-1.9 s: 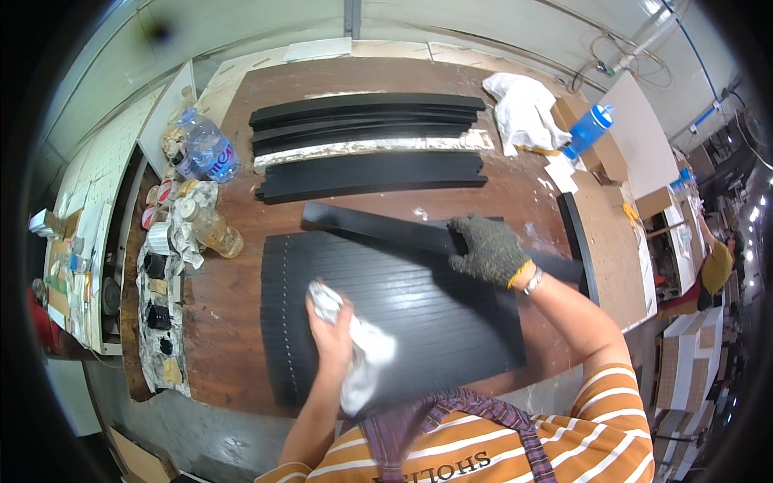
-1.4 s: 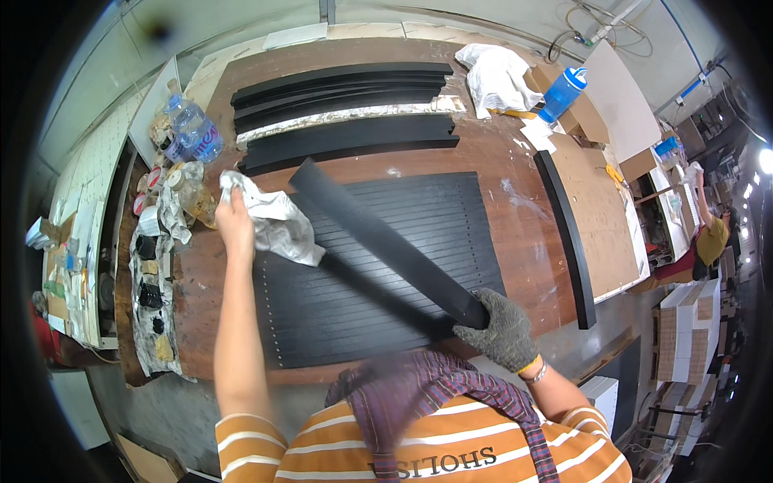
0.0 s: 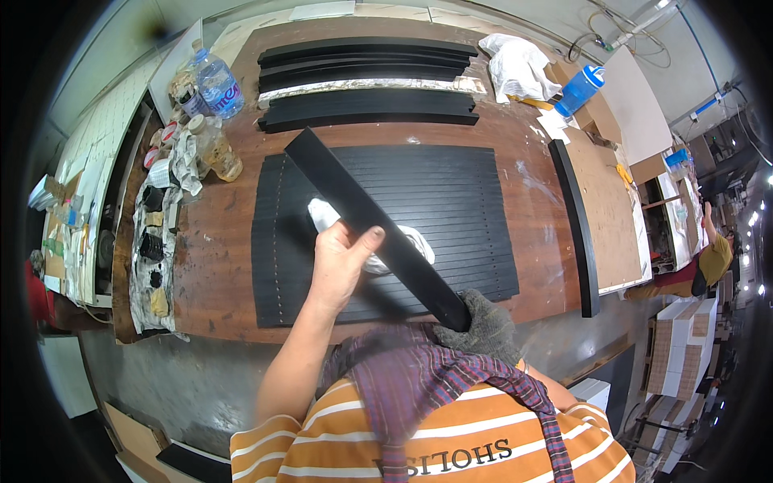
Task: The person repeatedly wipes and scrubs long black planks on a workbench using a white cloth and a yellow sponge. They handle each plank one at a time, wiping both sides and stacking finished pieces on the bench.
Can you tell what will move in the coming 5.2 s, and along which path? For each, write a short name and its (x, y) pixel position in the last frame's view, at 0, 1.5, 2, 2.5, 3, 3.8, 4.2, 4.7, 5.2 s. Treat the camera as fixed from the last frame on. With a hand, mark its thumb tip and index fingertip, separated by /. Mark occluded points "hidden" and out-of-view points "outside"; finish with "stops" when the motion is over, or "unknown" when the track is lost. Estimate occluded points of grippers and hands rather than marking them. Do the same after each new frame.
white wiping cloth: (368, 242) (384, 274) (411, 283) (449, 249) (383, 195) (479, 236) (303, 110) (282, 152) (318, 227)
long black plank: (389, 242) (568, 182) (587, 184) (588, 183) (589, 198) (479, 194) (425, 248) (415, 259) (432, 206)
left hand: (364, 220)/(376, 215) (391, 280)/(407, 286) (389, 286)/(409, 287) (461, 285)/(462, 249) (383, 222)/(386, 195) (465, 259)/(495, 236) (311, 122)/(304, 93) (281, 149)/(279, 143) (321, 242)/(312, 223)
right hand: (433, 331)/(458, 304) (600, 152)/(574, 139) (609, 173)/(583, 158) (607, 173)/(576, 158) (577, 196)/(575, 167) (497, 206)/(465, 204) (460, 261)/(426, 279) (445, 325)/(427, 312) (439, 224)/(435, 221)

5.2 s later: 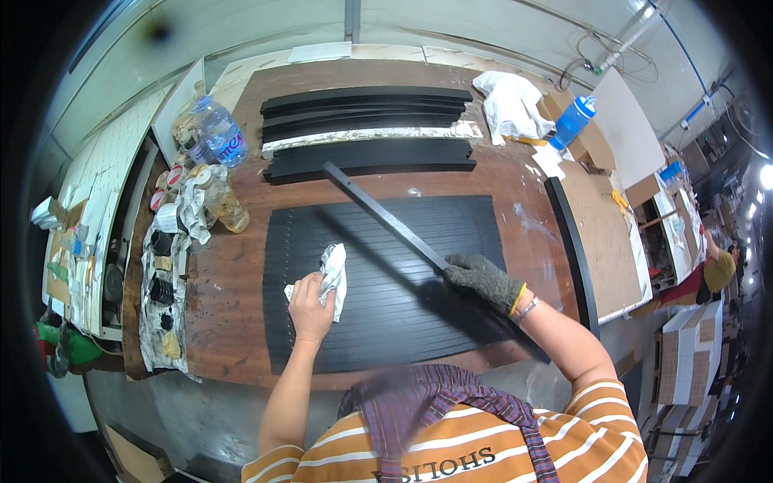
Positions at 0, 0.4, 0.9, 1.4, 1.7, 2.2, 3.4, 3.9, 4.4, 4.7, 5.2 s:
white wiping cloth: (326, 278) (331, 282) (333, 284) (333, 281) (326, 274) (299, 216) (344, 290) stops
yellow sponge: (172, 345) (172, 345) (172, 345) (172, 345) (172, 345) (172, 345) (168, 347) (175, 308) (203, 293) (190, 296) (197, 292)
long black plank: (435, 260) (394, 185) (366, 179) stops
long black plank: (382, 202) (382, 202) (382, 202) (379, 204) (403, 198) (441, 283) (391, 321) (366, 341) (367, 335) (377, 323) (383, 321)
left hand: (330, 293)/(321, 276) (334, 295)/(325, 280) (335, 300)/(325, 284) (334, 299)/(324, 281) (323, 283)/(312, 259) (295, 215)/(295, 194) (192, 323)/(184, 317) (188, 330)/(171, 312) (213, 323)/(206, 297) (208, 317)/(200, 292) (220, 312)/(218, 289)
right hand: (442, 278)/(438, 272) (400, 200)/(397, 173) (377, 183)/(379, 177) (400, 195)/(409, 192) (416, 201)/(428, 191) (485, 322)/(494, 297) (449, 379)/(461, 353) (432, 391)/(442, 362) (430, 392)/(446, 361) (432, 390)/(450, 357) (433, 393)/(452, 360)

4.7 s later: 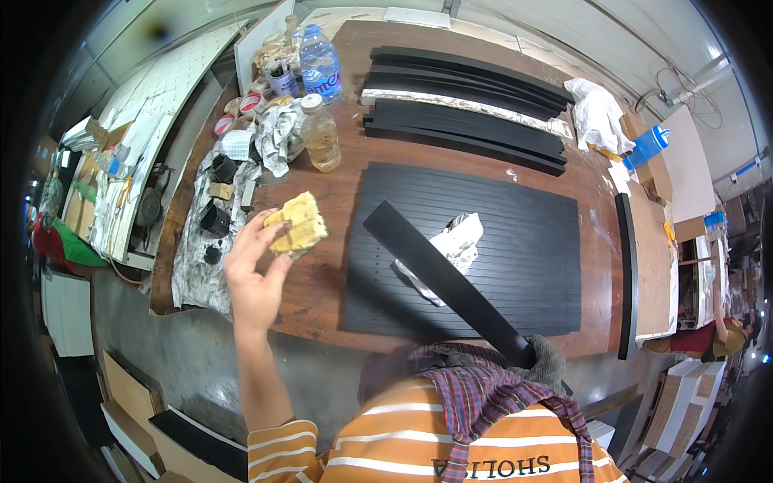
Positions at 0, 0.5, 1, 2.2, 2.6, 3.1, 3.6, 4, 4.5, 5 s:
white wiping cloth: (449, 251) (449, 251) (449, 251) (449, 251) (449, 251) (449, 251) (524, 226) (471, 258) (456, 261) (449, 152)
yellow sponge: (296, 225) (322, 215) (396, 212) (466, 293) (460, 268) (220, 263) stops
long black plank: (459, 293) (464, 292) (521, 259) (597, 213) (587, 209) (574, 212) (603, 218) (612, 227) (616, 227) (520, 279)
left hand: (294, 255)/(295, 223) (316, 252)/(327, 223) (365, 246)/(376, 215) (454, 312)/(471, 295) (433, 289)/(444, 269) (258, 250)/(243, 235) (504, 242)/(513, 214) (472, 277)/(473, 250) (453, 279)/(457, 244) (456, 161)/(449, 122)
right hand: (500, 369)/(522, 339) (498, 372)/(520, 343) (537, 331)/(518, 314) (611, 189)/(599, 181) (607, 192)/(596, 179) (595, 191)/(583, 181) (608, 204)/(601, 200) (629, 207)/(616, 216) (628, 214)/(606, 202) (542, 305)/(520, 301)

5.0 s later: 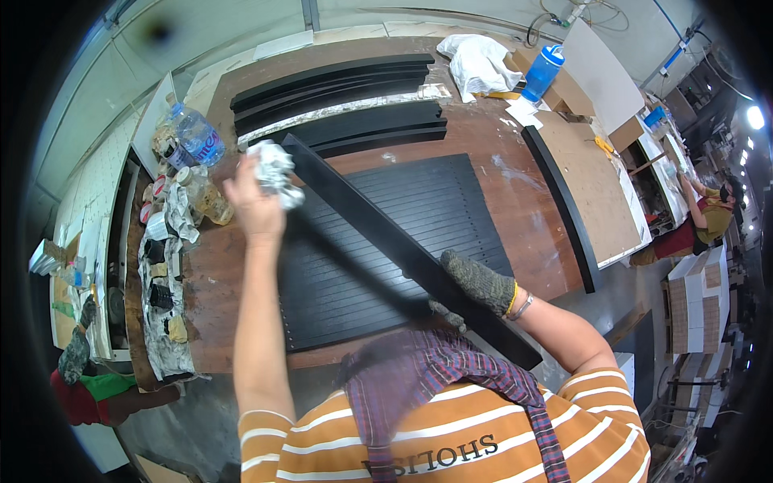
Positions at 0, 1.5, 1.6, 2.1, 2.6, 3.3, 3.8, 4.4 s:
white wiping cloth: (274, 173) (353, 294) (338, 308) (411, 251) (418, 285) (360, 274) (363, 280) (361, 283)
long black plank: (408, 256) (481, 200) (484, 205) (478, 222) (485, 157) (361, 157) (335, 153) (340, 162)
left hand: (292, 176)/(272, 146) (366, 309)/(363, 276) (353, 323)/(351, 290) (418, 296)/(416, 252) (419, 300)/(405, 288) (360, 289)/(349, 277) stops
right hand: (436, 274)/(423, 277) (599, 101)/(553, 86) (611, 107)/(568, 91) (593, 126)/(554, 110) (456, 151)/(468, 147) (360, 165)/(371, 155) (376, 160)/(376, 152) (385, 166)/(383, 153)

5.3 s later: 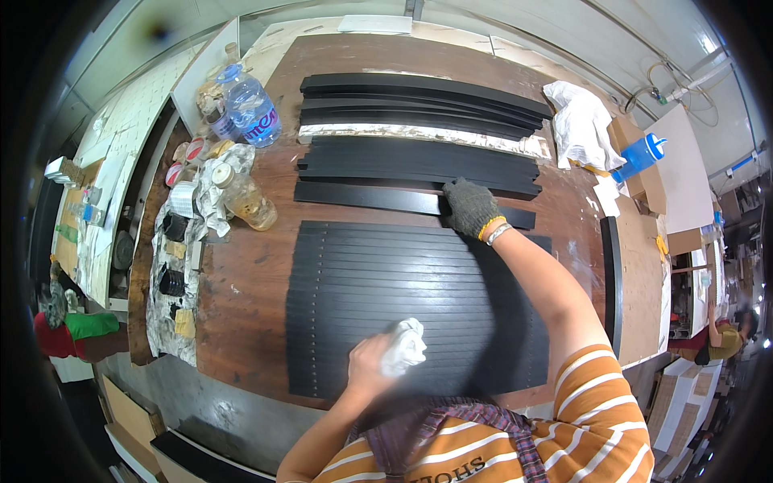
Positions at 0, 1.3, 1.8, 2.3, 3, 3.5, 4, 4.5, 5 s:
white wiping cloth: (405, 347) (400, 331) (424, 280) (462, 337) (316, 301) (508, 294) (472, 370) (520, 316) (378, 370)
long black plank: (415, 202) (421, 185) stops
long black plank: (425, 229) (446, 219) (477, 348) (480, 374) (439, 394) (509, 302) (554, 383) (553, 371) (587, 351)
left hand: (406, 359)/(395, 336) (396, 349)/(387, 321) (411, 301)/(422, 283) (462, 352)/(477, 323) (315, 305)/(318, 292) (510, 306)/(511, 274) (463, 408)/(475, 359) (537, 371)/(550, 293) (360, 370)/(362, 354)
right hand: (450, 209)/(450, 198) (470, 220)/(488, 208) (509, 380)/(523, 358) (500, 421)/(521, 398) (482, 434)/(497, 418) (479, 379)/(511, 341) (658, 278)/(632, 275) (633, 278)/(612, 279) (674, 296)/(658, 292)

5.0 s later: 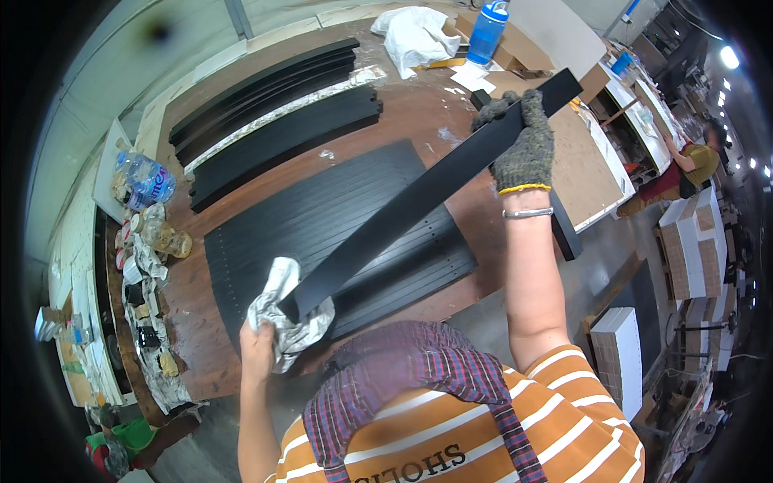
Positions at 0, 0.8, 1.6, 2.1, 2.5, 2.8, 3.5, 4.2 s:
white wiping cloth: (290, 314) (373, 221) (388, 289) (333, 216) (217, 243) (247, 253) (221, 232) (343, 162)
long black plank: (435, 187) (403, 190) (417, 159) (350, 223) (345, 280) (350, 257) (351, 276) (331, 165)
left hand: (268, 316)/(274, 307) (356, 283)/(382, 258) (402, 309)/(395, 298) (372, 271)/(374, 255) (198, 243)/(205, 233) (226, 241)/(222, 229) (239, 251)/(221, 228) (304, 177)/(278, 131)
right hand: (534, 93)/(510, 100) (437, 112)/(414, 120) (396, 141)/(410, 136) (391, 275)/(392, 239) (416, 330)/(416, 299) (407, 312)/(393, 287) (392, 320)/(391, 306) (339, 184)/(336, 153)

